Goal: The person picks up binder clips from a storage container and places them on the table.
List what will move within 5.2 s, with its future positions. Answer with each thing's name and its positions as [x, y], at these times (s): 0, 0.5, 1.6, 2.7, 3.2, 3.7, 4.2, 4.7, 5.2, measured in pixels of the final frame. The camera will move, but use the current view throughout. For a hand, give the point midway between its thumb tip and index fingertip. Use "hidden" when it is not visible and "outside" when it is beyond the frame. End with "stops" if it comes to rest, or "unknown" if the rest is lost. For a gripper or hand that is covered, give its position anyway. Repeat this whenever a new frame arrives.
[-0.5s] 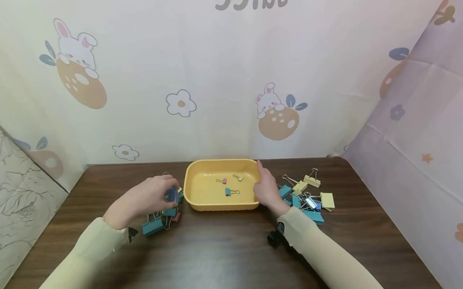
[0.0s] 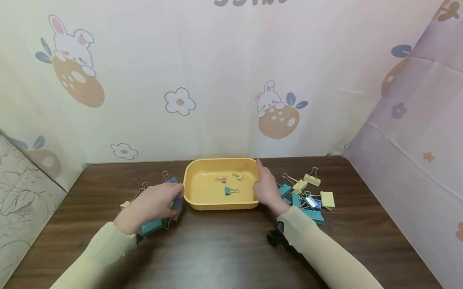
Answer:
small teal binder clip: [227, 190] [227, 190] [227, 190] hidden [217, 183] [180, 197] [144, 211] [137, 216] [137, 218]
left hand: [183, 209] [181, 204] [237, 187] [238, 189] [224, 186] [170, 196] [151, 214] [143, 220] [152, 203]

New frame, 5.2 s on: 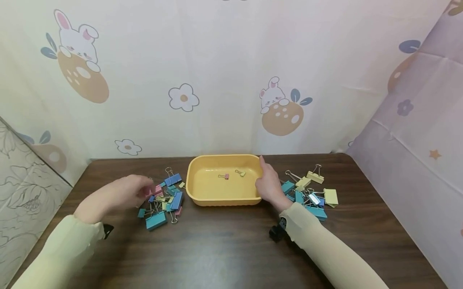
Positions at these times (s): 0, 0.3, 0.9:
left hand: [156, 199] [186, 179] [235, 173]

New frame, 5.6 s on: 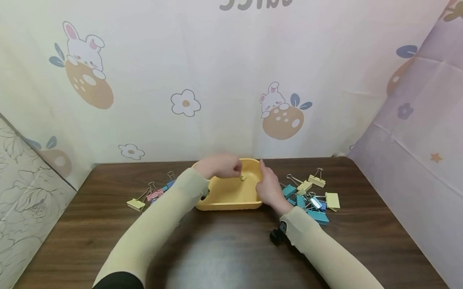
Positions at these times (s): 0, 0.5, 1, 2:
left hand: [245, 176] [251, 180] [251, 180] [223, 174]

